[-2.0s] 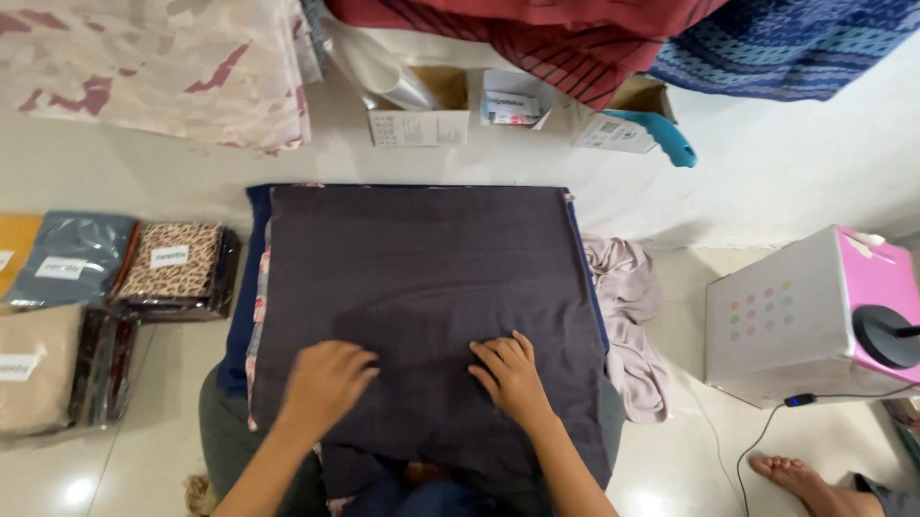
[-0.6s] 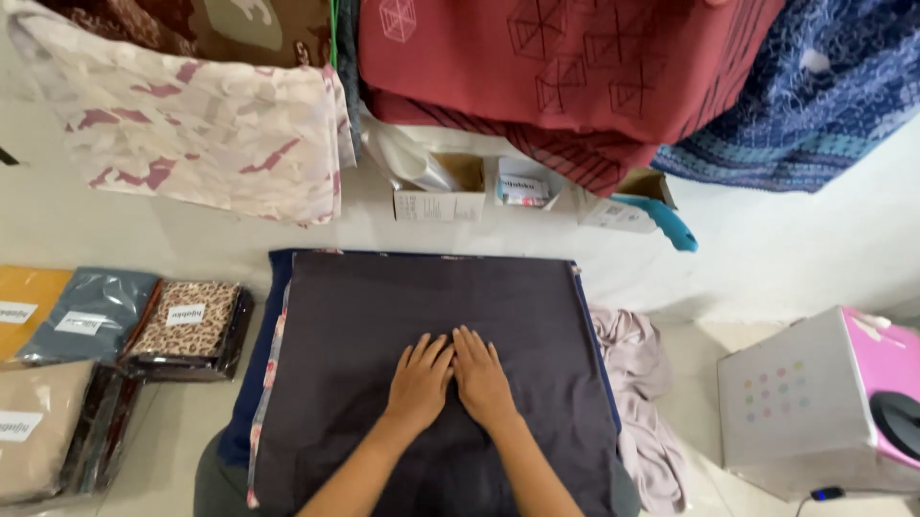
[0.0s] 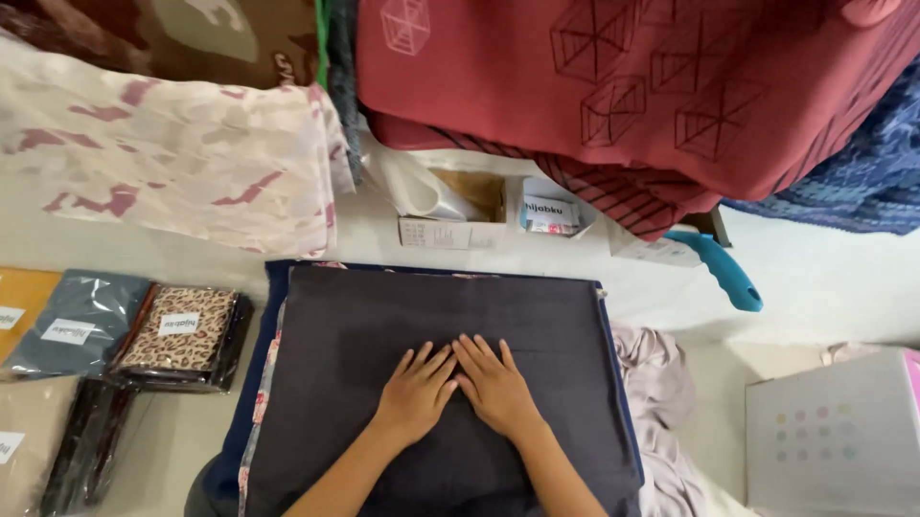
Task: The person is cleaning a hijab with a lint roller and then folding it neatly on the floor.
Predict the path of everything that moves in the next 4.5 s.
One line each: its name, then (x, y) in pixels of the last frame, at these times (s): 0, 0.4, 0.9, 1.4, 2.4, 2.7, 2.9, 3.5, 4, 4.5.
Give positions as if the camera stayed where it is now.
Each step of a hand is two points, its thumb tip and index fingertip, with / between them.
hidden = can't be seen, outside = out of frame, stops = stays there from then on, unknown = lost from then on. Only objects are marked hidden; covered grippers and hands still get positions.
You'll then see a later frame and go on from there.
blue-handled lint roller: (706, 250) (706, 250) (706, 250) (706, 250) (467, 423) (355, 348) (314, 287) (471, 428) (404, 330) (486, 410)
left hand: (454, 383)/(450, 353) (362, 303)/(343, 281) (339, 311)/(323, 285) (345, 405)/(333, 366) (297, 421)/(293, 401) (298, 422)/(291, 406) (297, 423)/(290, 406) (325, 381)/(310, 364) (338, 363)/(328, 334) (338, 365)/(325, 334)
right hand: (458, 381)/(458, 343) (555, 319)/(576, 300) (590, 322)/(615, 315) (588, 422)/(617, 393) (508, 459)/(504, 427) (379, 374)/(372, 350) (329, 314)/(326, 288) (490, 467)/(487, 439) (410, 363)/(415, 336) (499, 453)/(504, 419)

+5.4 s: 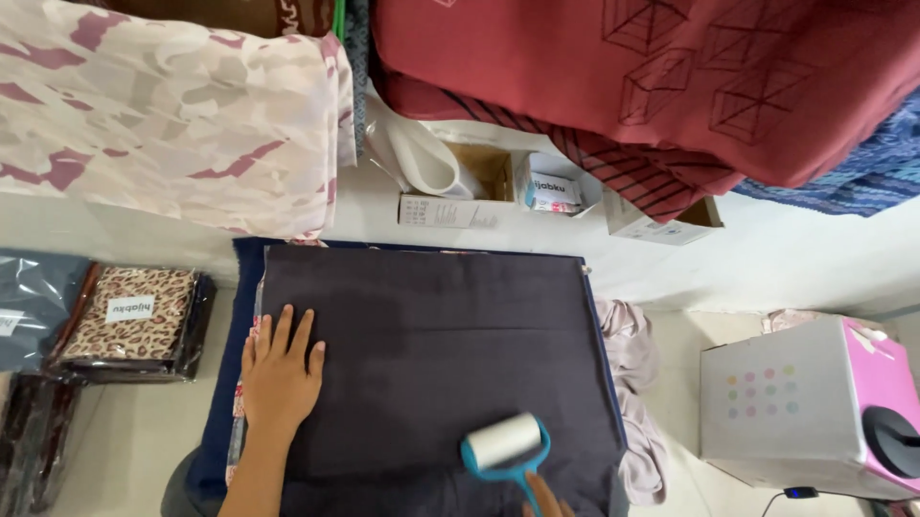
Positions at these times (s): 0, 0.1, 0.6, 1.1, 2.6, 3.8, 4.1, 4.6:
dark grey hijab with floral trim: (431, 385) (431, 385) (431, 385) (431, 385) (431, 385) (431, 385) (431, 385) (460, 407)
blue-handled lint roller: (513, 464) (510, 414) (503, 320) (567, 391) (593, 315) (710, 216) stops
left hand: (321, 346)/(306, 313) (321, 347)/(305, 314) (317, 351)/(299, 317) (321, 350)/(306, 318) (310, 348)/(293, 315) (209, 421)/(225, 430) (238, 445)/(228, 453) (292, 490)/(275, 486)
right hand: (534, 499)/(534, 476) (521, 460)/(525, 424) (509, 351)/(516, 324) (574, 430)/(582, 401) (599, 341)/(602, 318) (760, 260)/(756, 228) (674, 387)/(660, 385) (619, 453)/(610, 445)

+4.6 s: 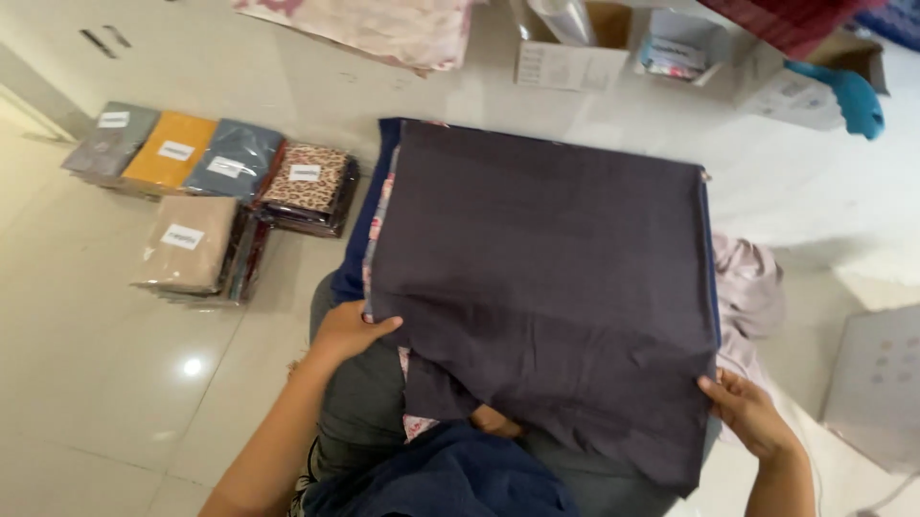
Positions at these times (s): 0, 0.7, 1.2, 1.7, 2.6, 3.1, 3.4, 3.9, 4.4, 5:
dark grey hijab with floral trim: (540, 294) (529, 315) (529, 271) (527, 244) (544, 215) (545, 201) stops
blue-handled lint roller: (842, 83) (842, 83) (842, 83) (842, 83) (842, 83) (842, 83) (842, 83) (842, 83) (842, 83) (663, 256)
left hand: (392, 324)/(380, 323) (382, 351)/(381, 342) (341, 198)/(354, 201) (410, 123)/(402, 133) (434, 145)/(413, 132) (424, 218)/(418, 186) (388, 230)/(369, 225) (380, 236)/(372, 233) (427, 218)/(423, 193) (426, 215)/(419, 184)
right hand: (704, 387)/(694, 380) (723, 401)/(717, 401) (837, 301)/(827, 297) (725, 190)/(725, 193) (686, 193)/(695, 194) (651, 260)/(684, 241) (670, 278)/(705, 262) (657, 280)/(687, 265) (860, 130)/(897, 119) (684, 318)/(699, 293)

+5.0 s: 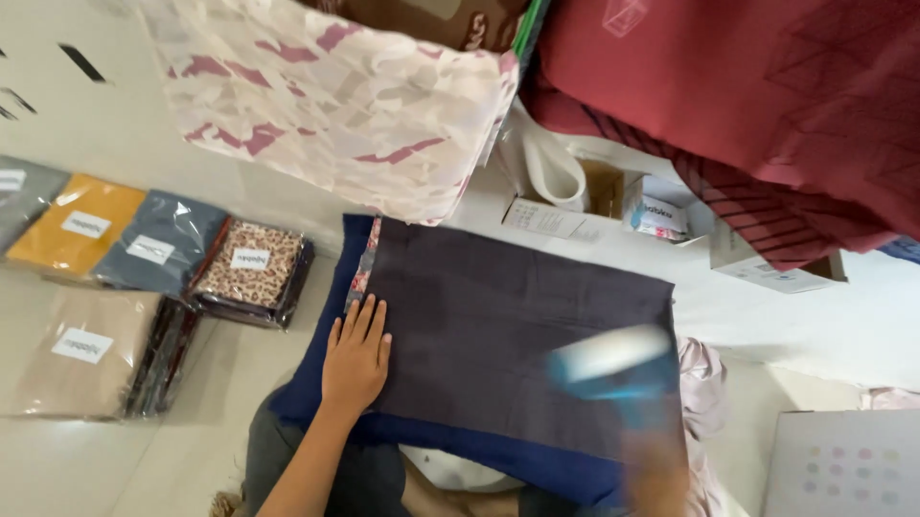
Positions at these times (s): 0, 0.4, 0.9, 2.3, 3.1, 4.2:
blue-handled lint roller: (627, 382) (442, 278) (500, 416) (526, 295) (586, 388) (637, 355)
left hand: (389, 336)/(382, 301) (388, 333)/(386, 302) (386, 338)/(378, 304) (377, 344)/(371, 310) (372, 343)/(365, 310) (368, 341)/(363, 309)
right hand: (646, 440)/(659, 417) (447, 306)/(450, 285) (514, 458)/(513, 423) (518, 326)/(534, 302) (578, 426)/(595, 396) (632, 386)/(650, 363)

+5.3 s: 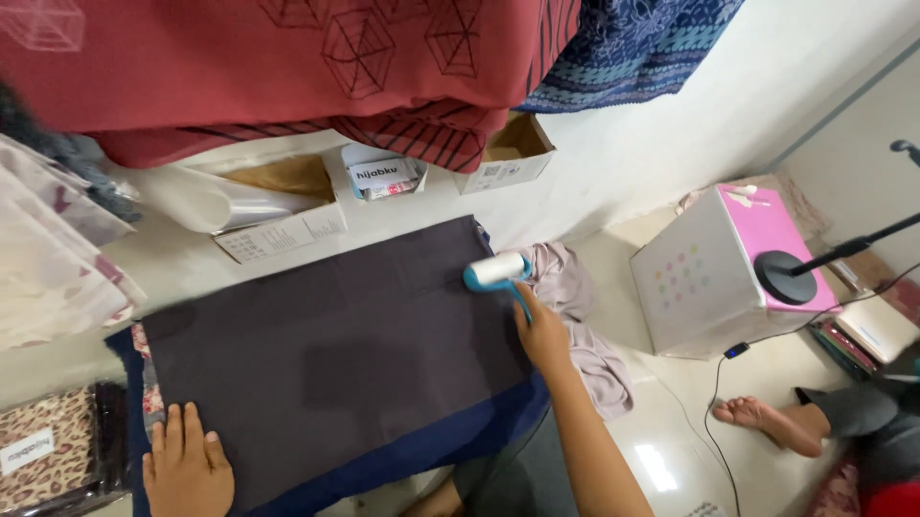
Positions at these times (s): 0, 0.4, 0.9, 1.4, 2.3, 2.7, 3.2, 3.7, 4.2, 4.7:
dark grey hijab with floral trim: (342, 366) (342, 366) (342, 366) (342, 366) (352, 342) (343, 333) (366, 393) (356, 383) (374, 388) (361, 388)
blue-handled lint roller: (505, 280) (509, 279) (572, 336) (554, 178) (530, 174) stops
left hand: (210, 435)/(188, 409) (213, 437)/(190, 408) (212, 430)/(189, 404) (222, 430)/(199, 402) (198, 463)/(198, 448) (203, 425)/(174, 414) (143, 488)/(152, 466) (182, 435)/(176, 412) (170, 514)/(161, 495) (142, 379)/(147, 376)
right hand: (517, 310)/(519, 285) (521, 310)/(524, 283) (592, 371)/(593, 339) (564, 179)/(555, 157) (545, 348)/(537, 345) (502, 300)/(502, 294) (558, 329)/(559, 319) (501, 305)/(498, 296) (588, 351)/(584, 340) (514, 258)/(518, 250)

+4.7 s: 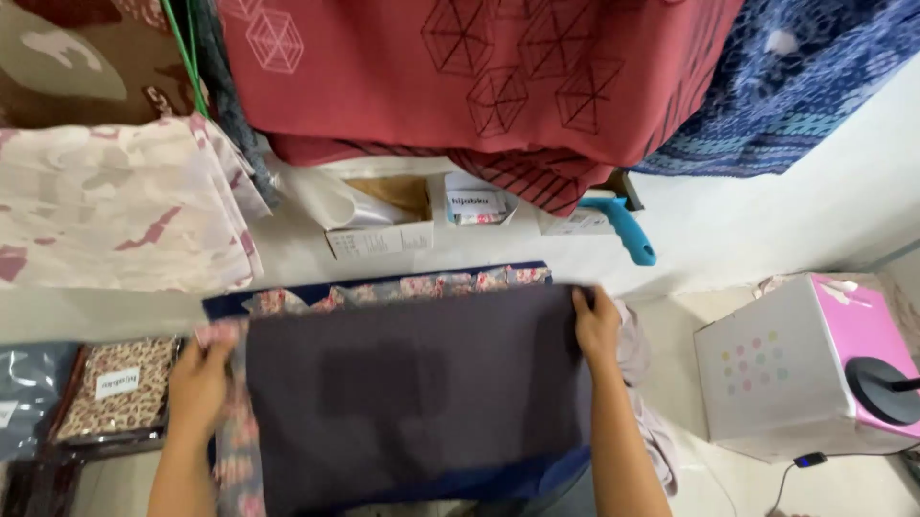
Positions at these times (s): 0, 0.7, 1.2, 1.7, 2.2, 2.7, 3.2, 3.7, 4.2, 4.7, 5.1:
dark grey hijab with floral trim: (410, 391) (415, 378) (416, 384) (413, 385) (404, 383) (414, 388) (416, 390) (439, 343) (453, 318) (445, 333) outside
left hand: (230, 340)/(233, 338) (260, 319)/(254, 333) (257, 322)/(251, 323) (259, 319)/(246, 316) (255, 329)/(244, 329) (252, 331)/(249, 325) (202, 342)/(191, 352) (99, 244)/(92, 256) outside outside outside/(15, 255)
right hand: (577, 295)/(582, 288) (541, 284)/(545, 288) (536, 286)/(540, 281) (534, 291)/(547, 285) (532, 294)/(542, 287) (546, 292)/(553, 288) (607, 295)/(613, 289) (749, 229)/(757, 227) (794, 162)/(799, 159) (826, 178)/(842, 162) outside

